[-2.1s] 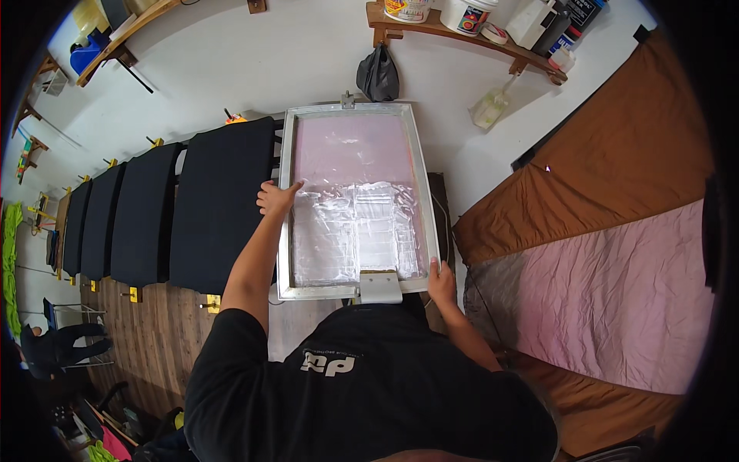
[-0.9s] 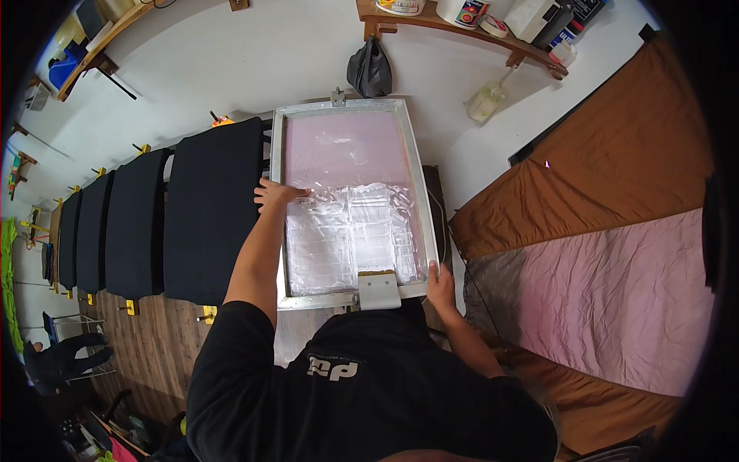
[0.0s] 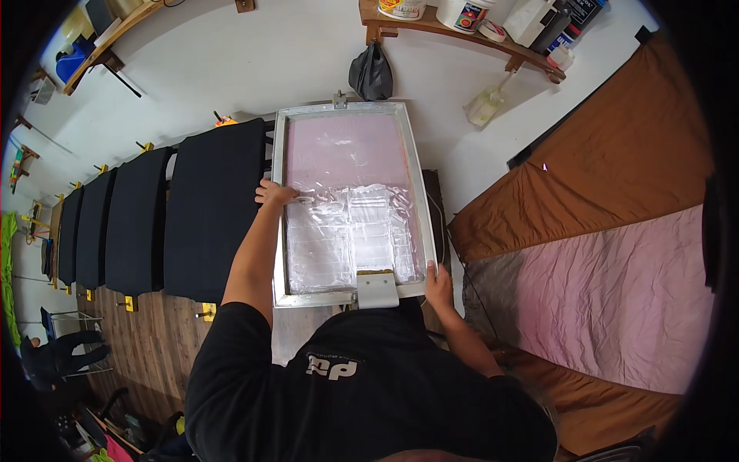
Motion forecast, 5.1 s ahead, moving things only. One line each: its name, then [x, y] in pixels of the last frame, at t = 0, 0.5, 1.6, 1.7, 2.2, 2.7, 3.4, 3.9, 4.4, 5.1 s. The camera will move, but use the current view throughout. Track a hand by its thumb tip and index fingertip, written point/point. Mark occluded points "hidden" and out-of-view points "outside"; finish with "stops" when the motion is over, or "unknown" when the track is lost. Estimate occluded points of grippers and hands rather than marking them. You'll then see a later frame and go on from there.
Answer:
left hand: [297, 192]/[264, 183] [291, 221]/[331, 199] [339, 266]/[336, 274] [341, 266]/[338, 273] [331, 264]/[346, 266] [305, 251]/[313, 278] [304, 260]/[316, 276] [300, 260]/[335, 266] [265, 331]/[345, 214] [267, 285]/[342, 208]
right hand: [430, 264]/[434, 268] [430, 262]/[435, 264] [431, 258]/[434, 264] [430, 258]/[434, 264] [430, 258]/[435, 262] [430, 259]/[435, 262] [431, 257]/[438, 261] [378, 271]/[370, 269] [378, 268]/[354, 266] [370, 274]/[352, 281]

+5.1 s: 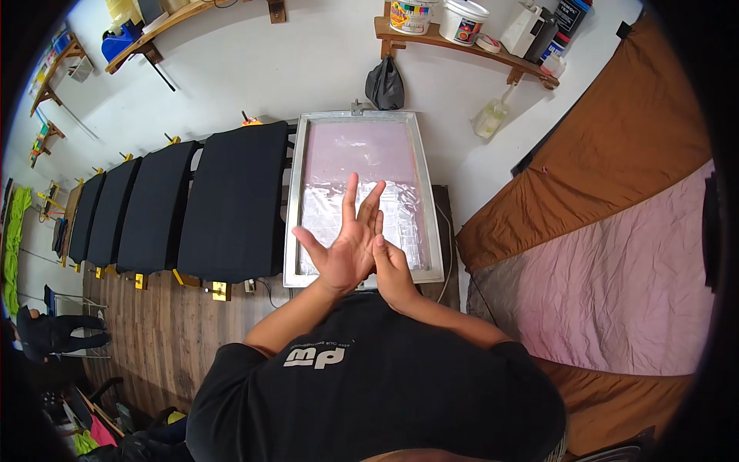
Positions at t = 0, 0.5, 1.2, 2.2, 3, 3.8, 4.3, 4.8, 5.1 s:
metal-handled squeegee: [380, 274] [380, 274] [380, 274] [386, 266] [379, 243] [382, 251] [381, 271] [384, 263] [384, 257]
left hand: [284, 227]/[354, 175] [295, 241]/[357, 184] [288, 212]/[341, 186] [379, 273]/[373, 262] [371, 247]/[366, 242] [374, 251]/[372, 248] [373, 272]/[373, 260] [375, 257]/[373, 251] [377, 260]/[373, 256]
right hand: [376, 241]/[359, 251] [383, 233]/[362, 245] [367, 263]/[365, 269] [393, 274]/[394, 262] [384, 248]/[384, 242] [388, 254]/[388, 248] [389, 273]/[388, 266] [388, 260]/[385, 251] [393, 262]/[390, 257]

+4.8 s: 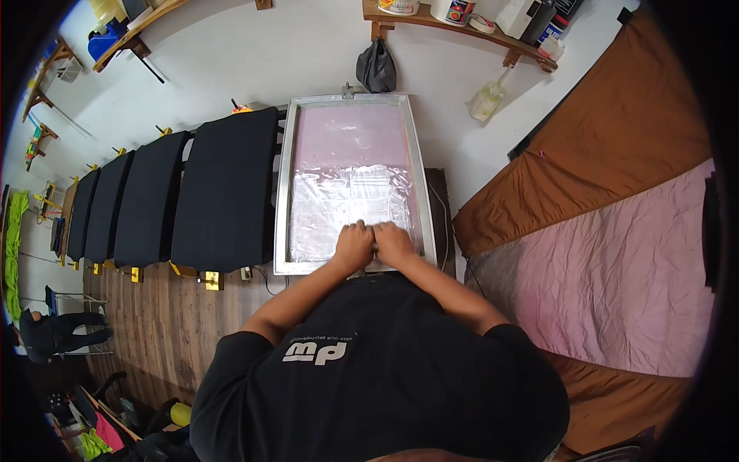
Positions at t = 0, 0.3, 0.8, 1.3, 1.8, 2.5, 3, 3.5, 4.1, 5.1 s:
metal-handled squeegee: [375, 248] [375, 242] [371, 237] [372, 254] [370, 253] [372, 251] [370, 223] [371, 241] [375, 251] [375, 224]
left hand: [367, 242]/[364, 236] [368, 245]/[364, 241] [362, 242]/[358, 238] [369, 260]/[360, 252] [365, 250]/[361, 243] [367, 254]/[361, 247] [363, 225]/[358, 221] [367, 250]/[361, 240] [369, 255]/[363, 247] [369, 231]/[362, 225]
right hand: [380, 244]/[376, 236] [384, 246]/[381, 241] [381, 243]/[379, 238] [382, 257]/[380, 252] [379, 252]/[377, 248] [383, 255]/[380, 248] [379, 227]/[376, 221] [382, 245]/[379, 240] [385, 255]/[383, 250] [384, 229]/[381, 225]

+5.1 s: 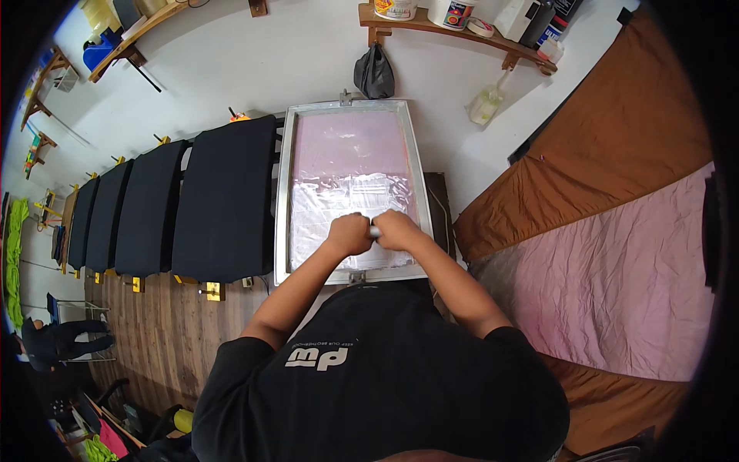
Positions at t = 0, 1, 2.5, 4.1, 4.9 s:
metal-handled squeegee: [374, 233] [369, 232] [368, 235] [369, 249] [373, 260]
left hand: [369, 240]/[361, 234] [359, 237]/[358, 233] [358, 241]/[355, 237] [358, 254]/[355, 251] [365, 266]/[360, 259]
right hand: [384, 238]/[381, 234] [380, 237]/[379, 233] [378, 241]/[377, 236] [377, 255]/[379, 250] [382, 264]/[380, 258]

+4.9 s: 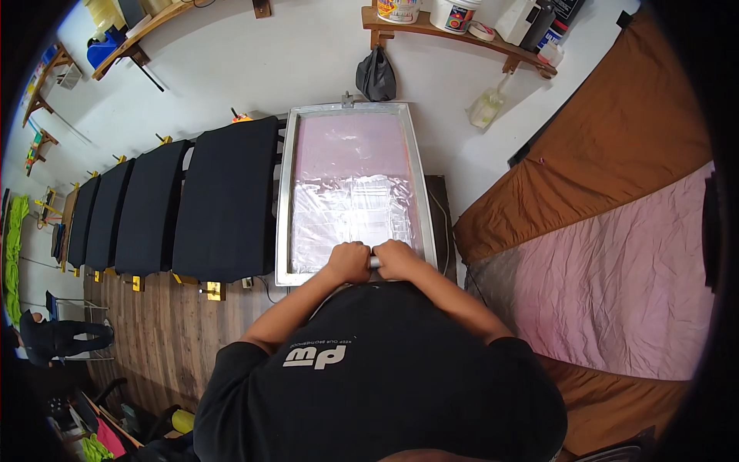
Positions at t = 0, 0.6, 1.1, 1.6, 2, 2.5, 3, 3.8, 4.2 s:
metal-handled squeegee: [374, 262] [370, 250] [374, 233] [372, 254] [371, 239] [373, 246] [372, 264] [372, 262] [373, 234]
left hand: [366, 267]/[361, 260] [360, 255]/[357, 250] [369, 238]/[361, 232] [363, 260]/[360, 254] [366, 245]/[359, 239] [367, 253]/[361, 247] [365, 266]/[362, 260] [363, 268]/[360, 263] [367, 236]/[362, 231]
right hand: [383, 266]/[381, 260] [379, 256]/[379, 251] [383, 237]/[380, 232] [382, 259]/[381, 253] [381, 245]/[379, 239] [382, 251]/[380, 246] [382, 266]/[381, 260] [383, 268]/[382, 262] [383, 236]/[381, 232]

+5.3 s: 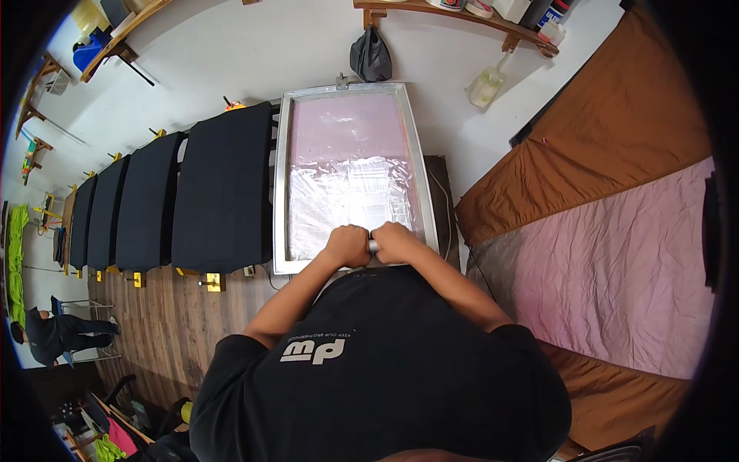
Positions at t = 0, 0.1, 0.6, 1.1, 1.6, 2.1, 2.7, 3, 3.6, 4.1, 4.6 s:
metal-handled squeegee: [373, 246] [371, 247] [370, 242] [370, 214] [375, 246] [373, 246] [371, 217] [373, 245] [373, 245] [370, 207] [372, 243]
left hand: [363, 250]/[358, 245] [365, 253]/[358, 247] [361, 238]/[360, 232] [362, 214]/[359, 209] [364, 253]/[360, 249] [364, 243]/[362, 237] [365, 217]/[360, 213] [366, 250]/[361, 244] [364, 245]/[363, 238] [359, 210]/[357, 205] [360, 248]/[358, 245]
right hand: [383, 250]/[382, 244] [383, 252]/[382, 246] [379, 238]/[376, 231] [379, 215]/[376, 210] [384, 253]/[382, 245] [381, 244]/[379, 237] [380, 218]/[378, 214] [383, 251]/[383, 244] [382, 245]/[381, 240] [378, 209]/[376, 205] [383, 249]/[382, 244]

